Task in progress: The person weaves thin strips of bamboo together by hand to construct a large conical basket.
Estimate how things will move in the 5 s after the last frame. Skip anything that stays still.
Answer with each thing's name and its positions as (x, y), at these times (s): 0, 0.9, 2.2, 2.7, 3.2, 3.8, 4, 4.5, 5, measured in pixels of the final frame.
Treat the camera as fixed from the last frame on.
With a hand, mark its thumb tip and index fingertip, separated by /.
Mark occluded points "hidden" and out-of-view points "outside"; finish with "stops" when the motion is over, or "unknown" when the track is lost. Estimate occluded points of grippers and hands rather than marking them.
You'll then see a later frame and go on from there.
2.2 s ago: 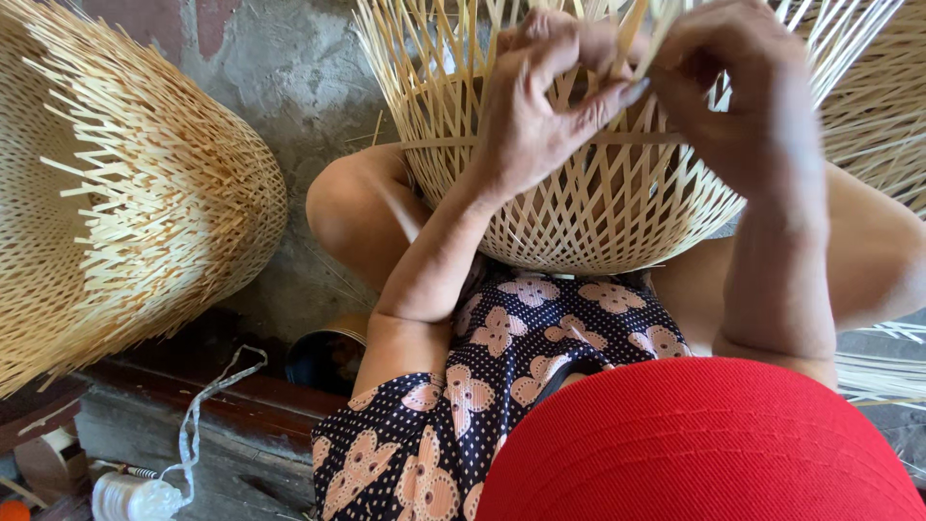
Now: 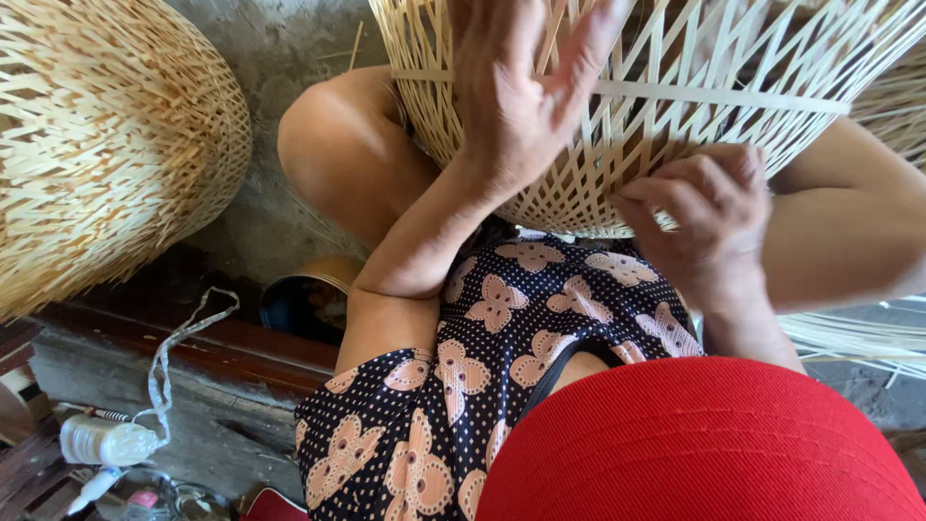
partly woven bamboo basket: (615, 101) (644, 106) (632, 108) (626, 113) (629, 117) (642, 123) (644, 114) (647, 122) (670, 105)
right hand: (620, 193)/(634, 193) (761, 102)/(769, 92) (734, 52)/(737, 28) (711, 75)/(736, 47) (693, 35)/(708, 5) (670, 43)/outside (689, 26)/(723, 5) (649, 51)/(670, 14) (850, 82)/outside

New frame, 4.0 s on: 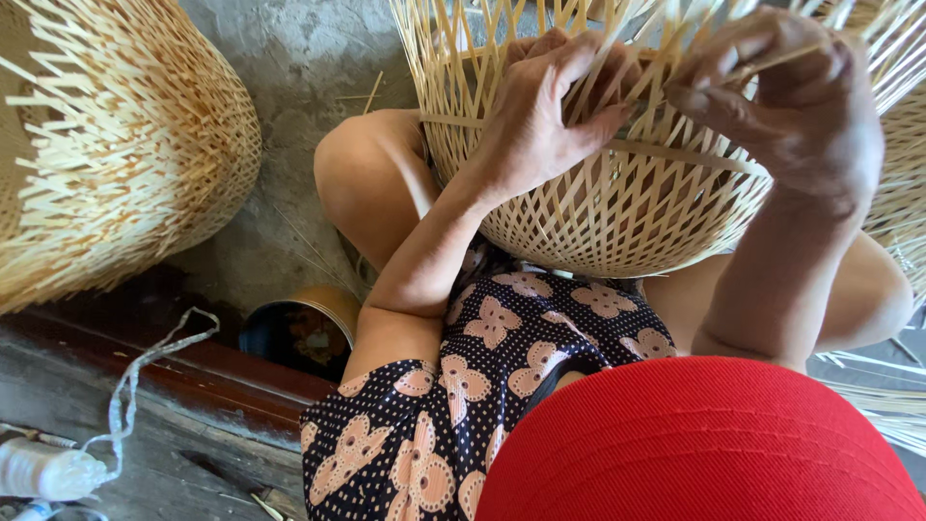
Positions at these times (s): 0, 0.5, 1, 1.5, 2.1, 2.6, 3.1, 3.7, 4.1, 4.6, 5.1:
partly woven bamboo basket: (615, 145) (618, 151) (637, 138) (626, 141) (625, 128) (621, 121) (614, 126) (621, 147) (615, 159) stops
left hand: (632, 111)/(624, 69) (611, 117)/(611, 85) (570, 111)/(541, 57) (522, 132)/(471, 43) (479, 81)/(423, 14) (435, 49)/(432, 63) (413, 52)/(418, 59) (628, 75)/(615, 21) (633, 87)/(612, 65) (652, 99)/(637, 59) (670, 124)/(659, 103)
right hand: (651, 71)/(679, 55) (618, 91)/(635, 60) (783, 126)/(858, 75) (805, 158)/(891, 76) (827, 154)/(877, 88) (871, 141)/(872, 91) (864, 127)/(845, 88) (828, 107)/(831, 101) (713, 101)/(719, 66) (711, 97)/(723, 48) (648, 119)/(667, 65)

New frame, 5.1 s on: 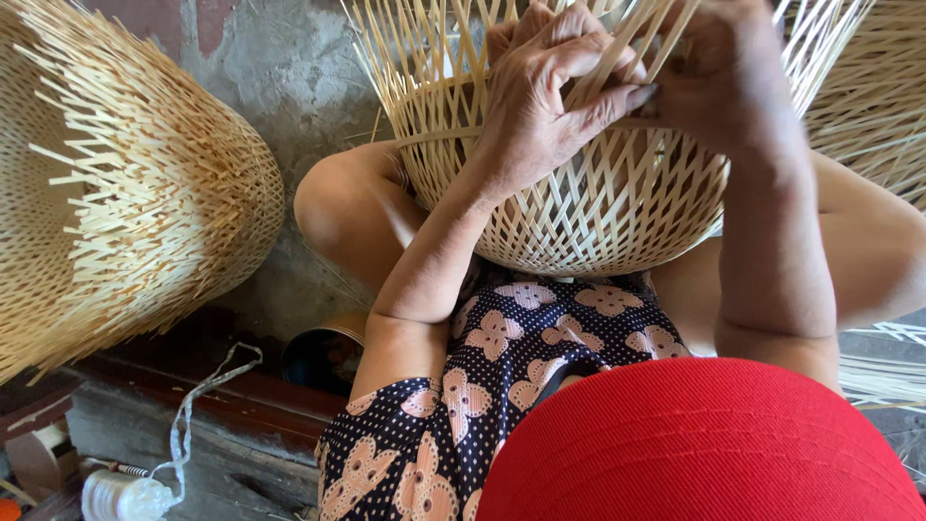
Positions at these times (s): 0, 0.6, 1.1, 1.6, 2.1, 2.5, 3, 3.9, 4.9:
partly woven bamboo basket: (593, 145) (583, 147) (586, 146) (578, 148) (585, 137) (589, 135) (590, 150) (599, 125) (595, 123)
left hand: (642, 99)/(627, 81) (629, 91)/(611, 79) (630, 60)/(620, 16) (605, 73)/(584, 70) (617, 38)/(605, 19) (634, 58)/(614, 3) (641, 75)/outside (559, 142)/(543, 149) (579, 174)/(557, 180)
right hand: (621, 98)/(632, 43) (607, 77)/(613, 47) (651, 100)/(673, 93) (591, 94)/(607, 61) (638, 61)/(653, 44) (660, 55)/(669, 42) (672, 68)/(719, 49) (729, 108)/(753, 111) (722, 109)/(747, 108)

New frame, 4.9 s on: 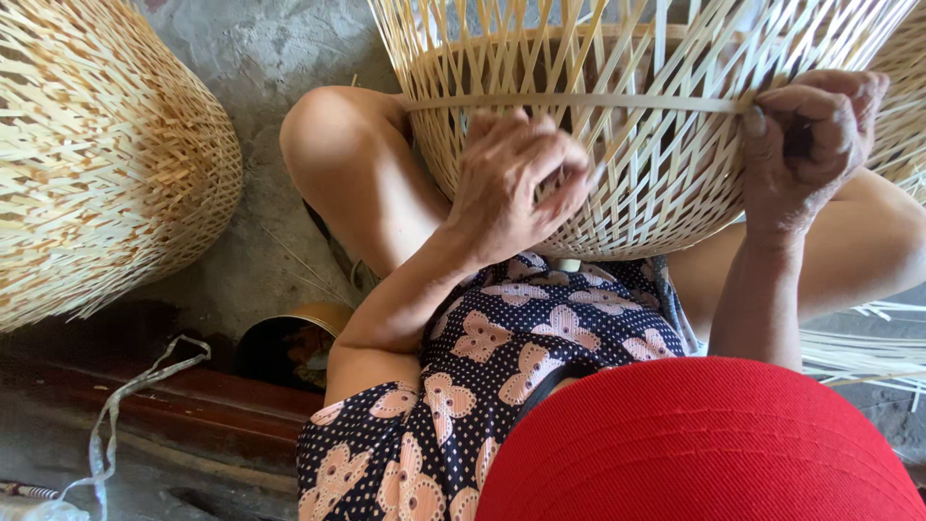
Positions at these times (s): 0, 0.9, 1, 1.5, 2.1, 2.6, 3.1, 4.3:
partly woven bamboo basket: (615, 116) (627, 126) (619, 128) (623, 131) (624, 125) (632, 121) (632, 132) (635, 132)
left hand: (599, 169)/(577, 175) (671, 69)/(661, 15) (675, 82)/(667, 47) (685, 88)/(668, 65) (674, 69)/(667, 34) (677, 35)/outside (692, 72)/(687, 43) (682, 52)/outside
right hand: (743, 109)/(768, 110) (720, 73)/(720, 46) (721, 74)/(726, 44) (677, 61)/(683, 29) (704, 75)/(726, 53) (718, 66)/(744, 53) (685, 41)/(701, 2) (753, 63)/(782, 32)

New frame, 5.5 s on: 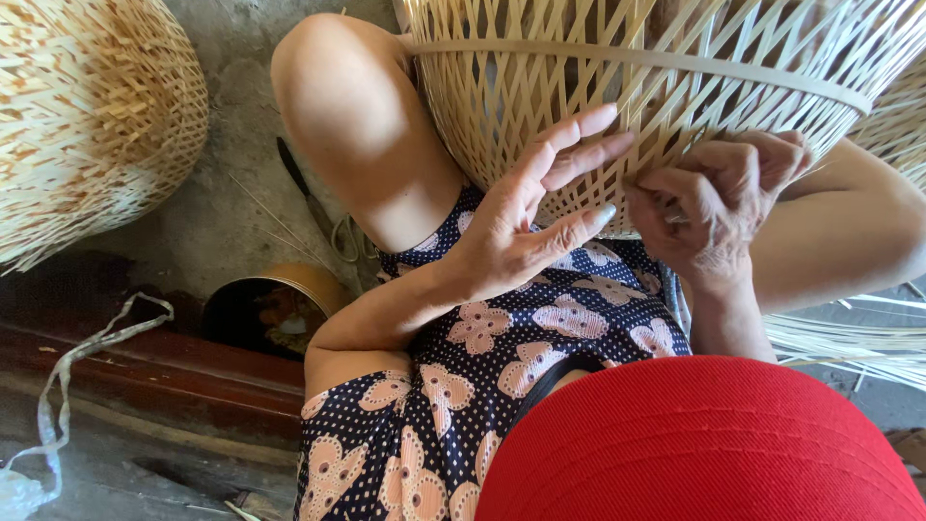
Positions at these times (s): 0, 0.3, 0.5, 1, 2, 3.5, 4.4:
partly woven bamboo basket: (644, 87) (644, 79) (649, 72) (648, 110) (633, 103) (646, 101) (655, 99)
left hand: (597, 224)/(592, 129) (602, 222)/(597, 121) (608, 218)/(603, 117) (670, 16)/outside (671, 58)/(654, 27) (689, 26)/outside (694, 3)/outside
right hand: (633, 179)/(658, 185) (648, 172)/(656, 176) (650, 168)/(663, 175) (756, 76)/(757, 42) (736, 26)/(760, 5) (740, 24)/(755, 3) (729, 21)/outside

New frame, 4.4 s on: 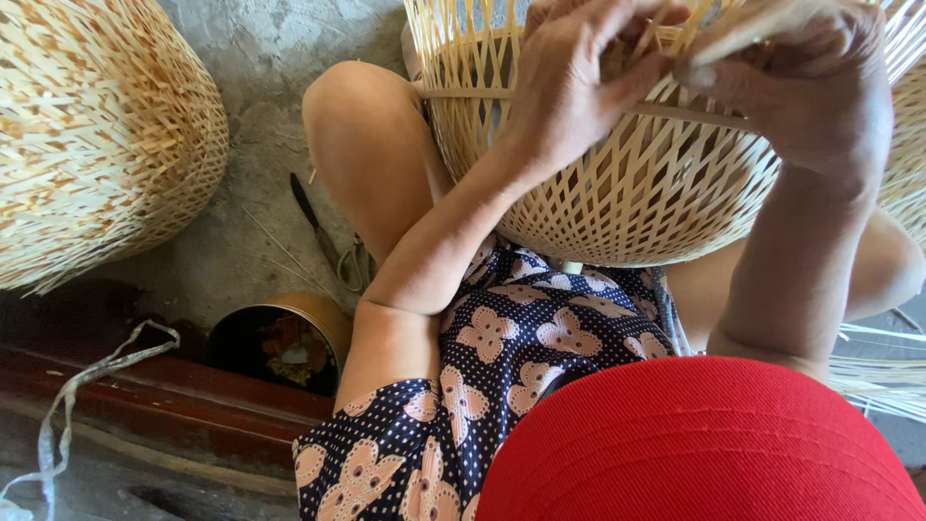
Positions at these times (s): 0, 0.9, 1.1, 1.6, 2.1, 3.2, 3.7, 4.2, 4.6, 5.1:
partly woven bamboo basket: (629, 130) (609, 130) (610, 126) (612, 112) (619, 117) (620, 151) (615, 149) (613, 150) (613, 155) (615, 159)
left hand: (660, 48)/(659, 11) (555, 51)/outside (426, 26)/outside (400, 32)/(419, 29) (371, 40)/(411, 35) (620, 84)/(598, 49) (636, 91)/(631, 51) (672, 85)/outside (667, 111)/(677, 15) (673, 113)/(671, 80)
right hand: (691, 64)/(709, 40) (777, 84)/(842, 22) (767, 99)/(867, 33) (846, 109)/(912, 68) (823, 76)/(857, 33) (670, 128)/(691, 73) (678, 105)/(696, 78) (707, 102)/(729, 75) (676, 74)/(686, 59) (680, 88)/(693, 57)

